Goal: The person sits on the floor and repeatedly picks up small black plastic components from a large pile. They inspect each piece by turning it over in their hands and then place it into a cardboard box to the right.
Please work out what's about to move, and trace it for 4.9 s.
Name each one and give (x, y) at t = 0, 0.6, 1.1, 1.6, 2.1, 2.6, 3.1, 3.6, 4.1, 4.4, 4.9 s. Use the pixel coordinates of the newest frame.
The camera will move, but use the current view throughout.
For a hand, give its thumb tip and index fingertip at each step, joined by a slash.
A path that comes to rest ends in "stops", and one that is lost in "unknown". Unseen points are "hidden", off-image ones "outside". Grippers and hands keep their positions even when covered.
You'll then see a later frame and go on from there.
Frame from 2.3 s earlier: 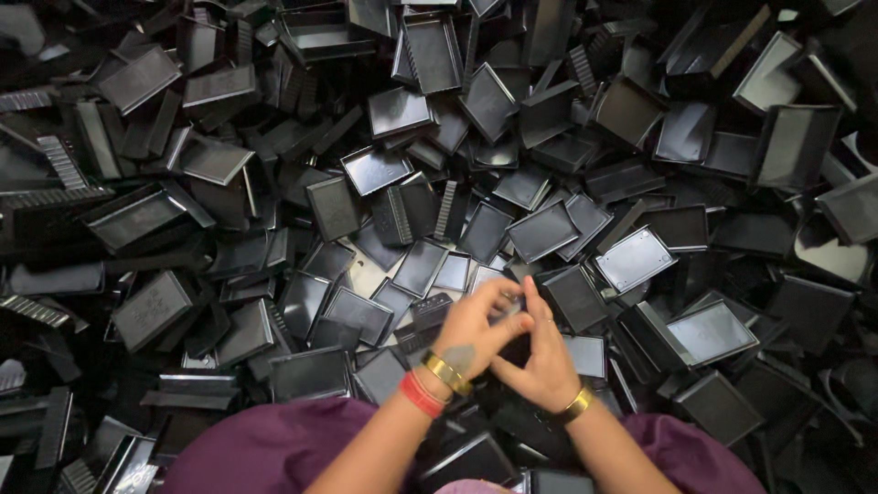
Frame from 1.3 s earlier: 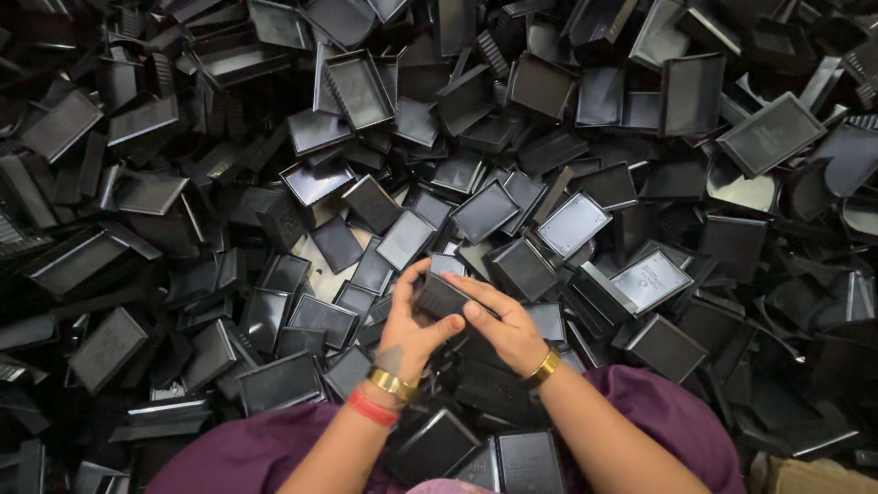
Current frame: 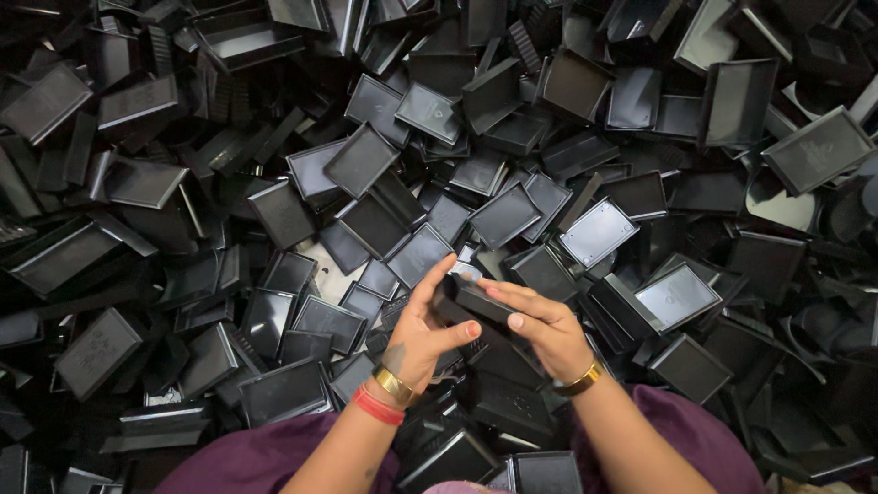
black plastic case with ribbed edge: (475, 302) (470, 307) (596, 327) (529, 469) hidden hidden hidden hidden hidden hidden hidden
black plastic case half: hidden hidden hidden hidden (511, 272) (474, 300) (518, 265) (496, 276) (507, 432) hidden hidden
left hand: (480, 332)/(455, 258) (483, 338)/(456, 262) (535, 393)/(535, 342) (400, 247)/(369, 230) (426, 268)/(403, 239) (437, 276)/(399, 253) (502, 300)/(490, 282) (496, 293)/(469, 267) (494, 315)/(502, 313) (372, 217)/(351, 220) (404, 218)/(384, 205)
right hand: (510, 322)/(490, 293) (507, 325)/(489, 295) (670, 262)/(614, 298) (517, 378)/(469, 363) (527, 287)/(526, 255) (483, 309)/(485, 277) (535, 274)/(529, 254) (492, 315)/(504, 270) (582, 256)/(528, 259) (485, 295)/(469, 293) (516, 281)/(508, 255)

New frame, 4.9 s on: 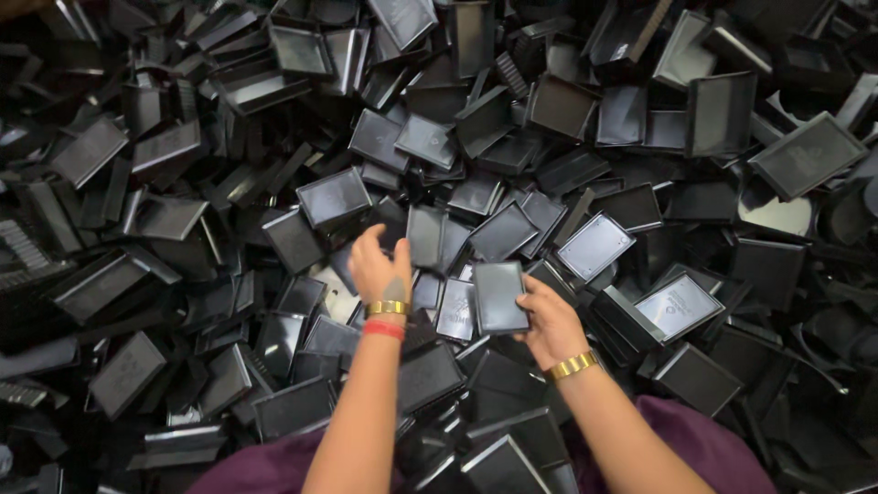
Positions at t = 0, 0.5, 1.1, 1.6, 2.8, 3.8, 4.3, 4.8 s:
glossy black plastic tray: (499, 296) (516, 290) (511, 292) (492, 282) (477, 318) hidden hidden hidden
black plastic case half: hidden hidden hidden hidden hidden (462, 282) (499, 318) (532, 293)
left hand: (410, 240)/(391, 228) (398, 278)/(396, 267) (398, 280)/(396, 257) (426, 298)/(396, 247) (475, 340)/(450, 279) (427, 279)/(428, 275) (480, 286)/(473, 290) (385, 275)/(376, 273)
right hand: (522, 297)/(514, 272) (534, 301)/(538, 255) (498, 316)/(521, 277) (511, 296)/(499, 274) (507, 336)/(490, 308) (522, 342)/(520, 280) (493, 349)/(492, 306) (536, 292)/(516, 286)

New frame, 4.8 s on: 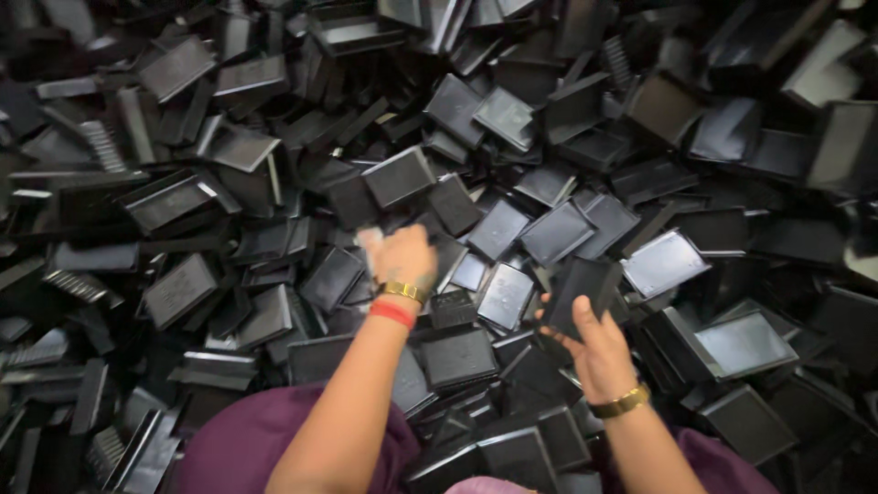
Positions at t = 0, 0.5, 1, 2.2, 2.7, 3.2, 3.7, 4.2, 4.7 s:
black plastic case half: (580, 298) (551, 300) (543, 299) hidden hidden hidden hidden hidden hidden
black plastic case half: hidden hidden hidden hidden (575, 309) (567, 326) (590, 304) (564, 310) (564, 312)
left hand: (428, 249)/(419, 245) (527, 297)/(521, 261) (539, 329)/(529, 249) (386, 261)/(369, 261) (529, 283)/(529, 278) (383, 218)/(353, 207) (545, 285)/(517, 217) (544, 313)/(554, 267) (547, 315)/(554, 244)
right hand: (586, 298)/(564, 287) (574, 313)/(547, 293) (560, 319)/(557, 283) (540, 351)/(523, 321) (554, 341)/(584, 268) (582, 304)/(560, 290) (593, 314)/(591, 277) (584, 328)/(578, 284) (578, 327)/(580, 283)

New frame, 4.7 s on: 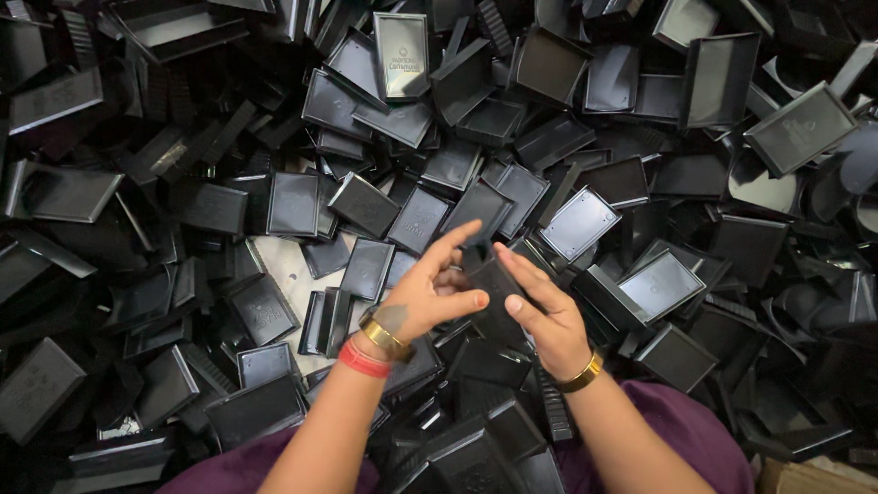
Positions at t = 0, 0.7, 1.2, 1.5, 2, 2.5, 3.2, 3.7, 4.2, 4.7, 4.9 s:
black plastic case half: (495, 291) (502, 290) (498, 295) (495, 292) (498, 294) (583, 403) hidden hidden hidden hidden hidden
black plastic case with ribbed edge: hidden hidden hidden hidden hidden hidden (293, 239) (323, 236) (514, 297) (509, 279) (495, 284)
left hand: (478, 300)/(472, 223) (478, 311)/(491, 244) (484, 304)/(490, 244) (471, 304)/(481, 234) (492, 285)/(485, 244) (327, 250)/(316, 250) (316, 259)/(304, 246) (368, 242)/(335, 244) (434, 275)/(431, 271) (368, 295)/(339, 263) (414, 272)/(384, 233)
right hand: (512, 303)/(505, 258) (526, 298)/(510, 263) (520, 298)/(508, 261) (522, 303)/(511, 267) (548, 321)/(530, 261) (580, 398)/(546, 397) (490, 317)/(477, 308) (481, 322)/(469, 312) (497, 337)/(518, 257) (529, 276)/(500, 270) (523, 282)/(494, 272)

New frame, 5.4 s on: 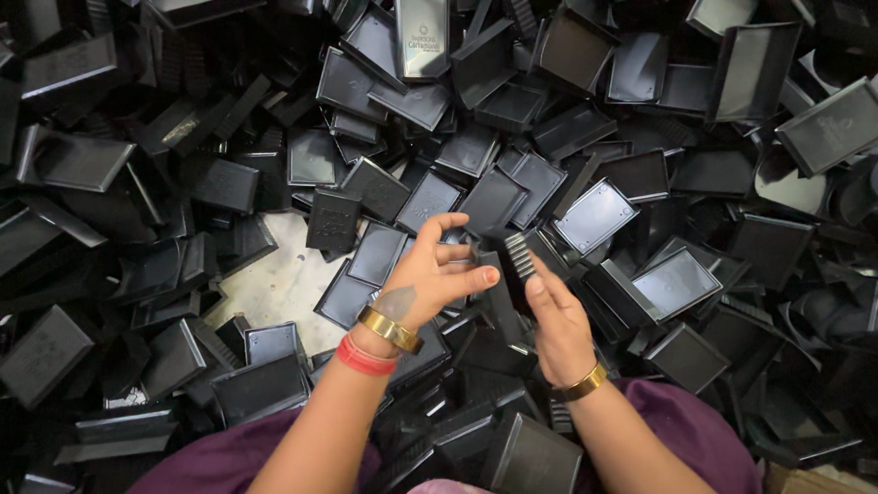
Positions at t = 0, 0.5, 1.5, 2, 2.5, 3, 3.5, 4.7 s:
black plastic case with ribbed edge: (513, 272) (503, 281) (577, 466) stops
black plastic case half: hidden hidden (540, 274) (499, 267) (502, 267) (502, 278) (497, 284) hidden
embossed black plastic cover: (333, 220) (333, 220) (333, 220) (336, 214) (378, 212) (477, 272) (484, 276) hidden
left hand: (489, 275)/(462, 220) (481, 254)/(472, 256) (415, 226)/(400, 213) (357, 233)/(322, 188) (408, 232)/(369, 188) (496, 313)/(497, 213) (494, 279)/(487, 232) (378, 253)/(366, 225)
right hand: (533, 282)/(519, 254) (511, 316)/(510, 279) (531, 287)/(508, 272) (530, 279)/(498, 270) (542, 277)/(509, 262) (548, 306)/(525, 270) (502, 325)/(511, 269) (487, 309)/(465, 309)

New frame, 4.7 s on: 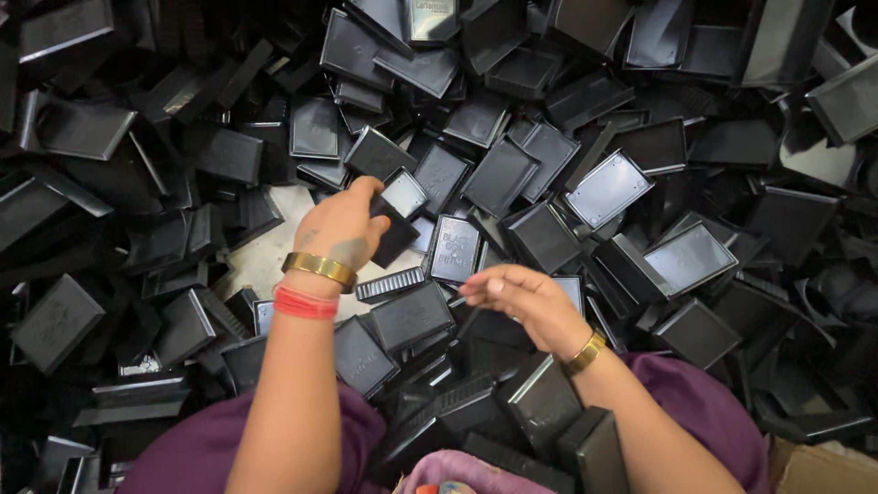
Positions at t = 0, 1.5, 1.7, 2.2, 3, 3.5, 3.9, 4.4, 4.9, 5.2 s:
glossy black plastic case: hidden (528, 392) (532, 386) (599, 363) (569, 327) (541, 368) (515, 350) outside hidden hidden
ribbed black plastic cases: hidden (405, 235) (391, 228) (407, 205) (539, 482) outside (412, 346) (591, 407) outside hidden
left hand: (385, 227)/(372, 199) (406, 259)/(394, 192) (398, 254)/(362, 212) (382, 218)/(394, 195) (494, 487)/(515, 407) outside/(547, 487) (412, 388)/(428, 314) (494, 326)/(487, 261) (475, 433)/(449, 317) (426, 330)/(405, 276)
right hand: (495, 284)/(473, 284) (529, 419)/(544, 360) (531, 405)/(545, 355) (601, 371)/(622, 334) (584, 337)/(565, 310) (549, 381)/(521, 335) (519, 368)/(505, 327) outside outside outside

